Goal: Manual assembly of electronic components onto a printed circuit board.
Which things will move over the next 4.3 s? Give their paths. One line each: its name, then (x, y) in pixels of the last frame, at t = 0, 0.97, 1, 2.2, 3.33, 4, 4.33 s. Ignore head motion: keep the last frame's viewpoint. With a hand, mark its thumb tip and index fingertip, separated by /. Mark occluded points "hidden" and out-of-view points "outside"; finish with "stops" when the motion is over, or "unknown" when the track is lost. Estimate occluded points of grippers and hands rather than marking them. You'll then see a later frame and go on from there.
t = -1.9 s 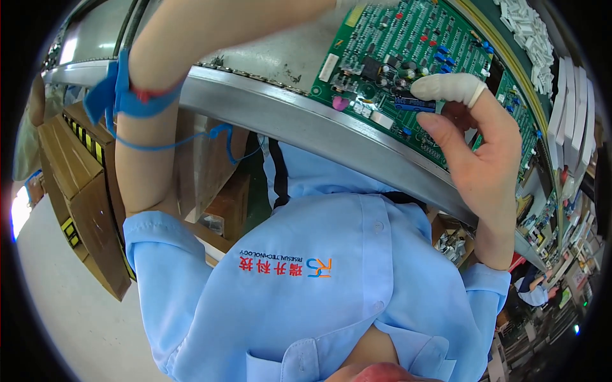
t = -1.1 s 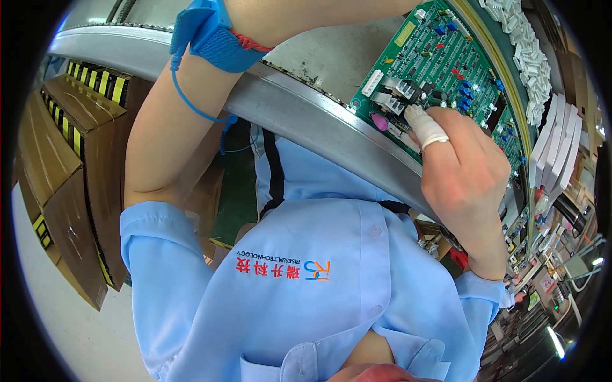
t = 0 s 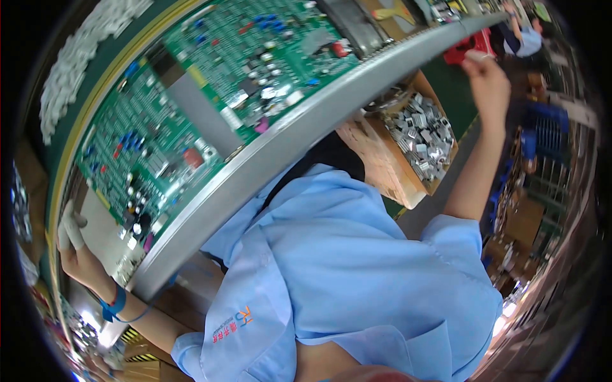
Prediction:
green circuit board: (139, 158) (132, 178) (130, 180) (104, 193) stops
green circuit board: (263, 62) (263, 62) (263, 62) (263, 62) (263, 62) (235, 58) (204, 87)
yellow and black transformer: hidden hidden hidden outside outside outside (104, 309)
small finned metal heatsink: hidden hidden hidden (440, 8) (291, 73) (261, 94) (219, 136)
left hand: (70, 219)/(68, 204) (99, 221)/(96, 216) (98, 227)/(95, 223) outside outside outside (85, 326)/(73, 293)
right hand: (463, 65)/(465, 57) (333, 42)/(333, 36) (328, 41)/(327, 35) (442, 17)/outside (312, 67)/(294, 62) (283, 93)/(256, 88) (236, 130)/(212, 134)

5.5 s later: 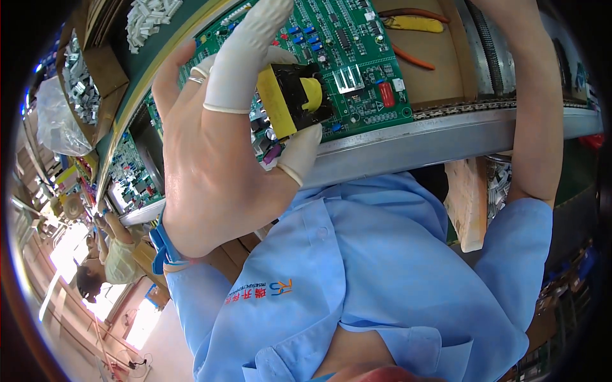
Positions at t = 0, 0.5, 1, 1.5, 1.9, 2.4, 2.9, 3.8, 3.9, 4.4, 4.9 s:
yellow and black transformer: (292, 98) (322, 108) (328, 109) (337, 103) (344, 98) stops
yellow and black transformer: hidden hidden hidden hidden (167, 330) (184, 296) (181, 299) (176, 304) (177, 313) (136, 283) (167, 223)
left hand: (288, 129)/(283, 7) (302, 125)/(338, 34) (327, 120)/(384, 47) (302, 117)/(308, 92) (130, 252)/(122, 250) (185, 291)/(184, 298) (177, 278)/(166, 278) (183, 302)/(172, 297) (187, 311)/(177, 307) (133, 298)/(122, 284) (176, 239)/(160, 196)

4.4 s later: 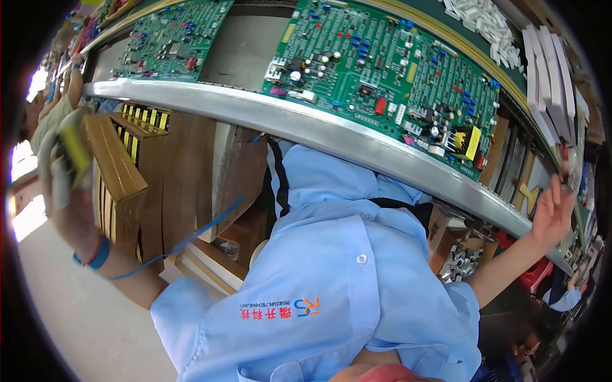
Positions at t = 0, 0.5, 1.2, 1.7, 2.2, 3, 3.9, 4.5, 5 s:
yellow and black transformer: (73, 151) (211, 99) (221, 100) (222, 99) (258, 63) (358, 72) (359, 84) (354, 94) (360, 92)
small finned metal heatsink: (566, 177) (384, 85) (340, 90) stops
left hand: (55, 166)/(55, 137) (218, 126)/(219, 72) (235, 123)/(224, 76) (237, 122)/(225, 74) (269, 98)/(255, 28) (349, 94)/(389, 34) (347, 104)/(386, 35) (335, 96)/(358, 73) (357, 90)/(368, 81)
right hand: (569, 197)/(572, 166) (380, 90)/(363, 45) (342, 95)/(325, 74) (337, 96)/(321, 76) (429, 49)/(428, 4) (487, 85)/(490, 62) (491, 80)/(497, 59) (479, 74)/(480, 49) (428, 46)/(417, 19)

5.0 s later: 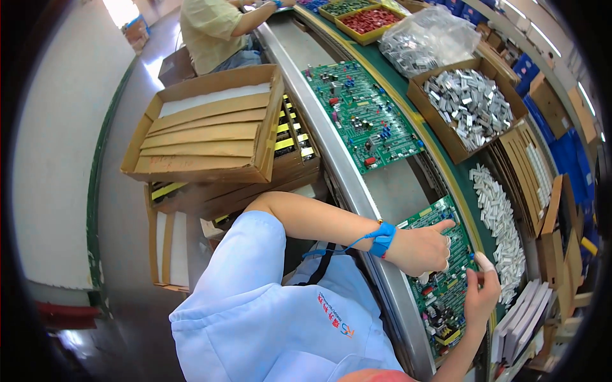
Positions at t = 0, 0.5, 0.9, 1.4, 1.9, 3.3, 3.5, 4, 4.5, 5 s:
green circuit board: (432, 244) (432, 244) (423, 257) (430, 276) (457, 321) (459, 363) (455, 371) outside (477, 381) (477, 381)
green circuit board: (449, 310) (449, 310) (443, 316) (447, 332) (461, 360) hidden hidden hidden outside outside
green circuit board: (381, 137) (381, 137) (381, 137) (381, 137) (381, 137) (381, 137) (381, 137) (361, 134) (354, 159) (415, 265)
green circuit board: (344, 91) (344, 91) (344, 91) (344, 91) (344, 91) (344, 91) (344, 91) (325, 86) (328, 104) (379, 183)
cardboard tray with dividers: (206, 126) (206, 126) (220, 134) (225, 100) (89, 190) (169, 244) (169, 244) hidden hidden hidden
left hand: (423, 266)/(432, 266) (206, 161)/(204, 130) (176, 198)/(187, 170) (153, 157)/(152, 138) (114, 152)/(107, 142) (154, 128)/(149, 116) (286, 97)/(293, 77) (301, 52)/(297, 46) (310, 66)/(295, 76) (357, 145)/(355, 132)
right hand: (471, 271)/(479, 254) (434, 209)/(425, 199) (430, 212)/(423, 206) (438, 234)/(433, 226) (464, 279)/(461, 277) (472, 329)/(472, 327) (472, 341)/(472, 340) (472, 355)/(472, 355) (489, 326)/(491, 326) (491, 264)/(494, 261)

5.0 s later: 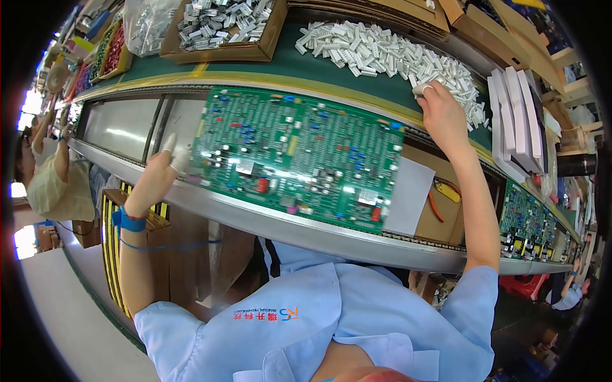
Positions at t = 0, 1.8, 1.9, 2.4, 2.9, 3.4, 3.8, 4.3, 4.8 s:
green circuit board: (349, 167) (386, 179) stops
green circuit board: (244, 143) (281, 152) stops
white plastic connector: hidden (289, 113) (289, 117) (327, 195) (337, 201) (334, 196) (336, 196) (340, 199) (341, 204)
left hand: (181, 156)/(176, 143) (287, 117)/(294, 98) (287, 123)/(295, 101) (321, 203)/(314, 199) (332, 201)/(319, 202) (332, 199)/(315, 203) (332, 199)/(313, 205) (333, 203)/(317, 207) (326, 86)/(321, 79)
right hand: (421, 100)/(421, 94) (376, 119)/(366, 106) (376, 119)/(366, 106) (400, 117)/(396, 103) (438, 105)/(439, 98) (431, 104)/(431, 96) (372, 81)/(375, 77) (368, 83)/(374, 78) (374, 83)/(381, 77)

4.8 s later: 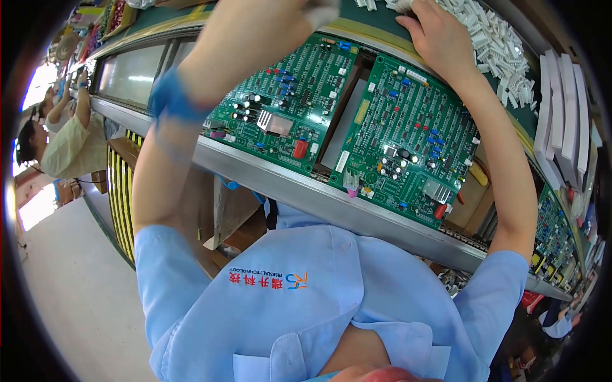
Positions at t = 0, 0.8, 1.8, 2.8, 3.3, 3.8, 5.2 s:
white plastic connector: hidden hidden (216, 106) (224, 115) stops
long white plastic connector: hidden (242, 34) hidden hidden hidden hidden (283, 35)
left hand: (332, 16)/(328, 9) (231, 43)/(229, 23) (210, 115)/(210, 114) (196, 99)/(195, 98) (195, 100)/(193, 98) (185, 93)/(189, 91) outside
right hand: (402, 24)/(413, 20) (423, 28)/(420, 20) (446, 38)/(443, 27) (290, 21)/(293, 21) (290, 29)/(292, 26) (460, 50)/(454, 36) unknown

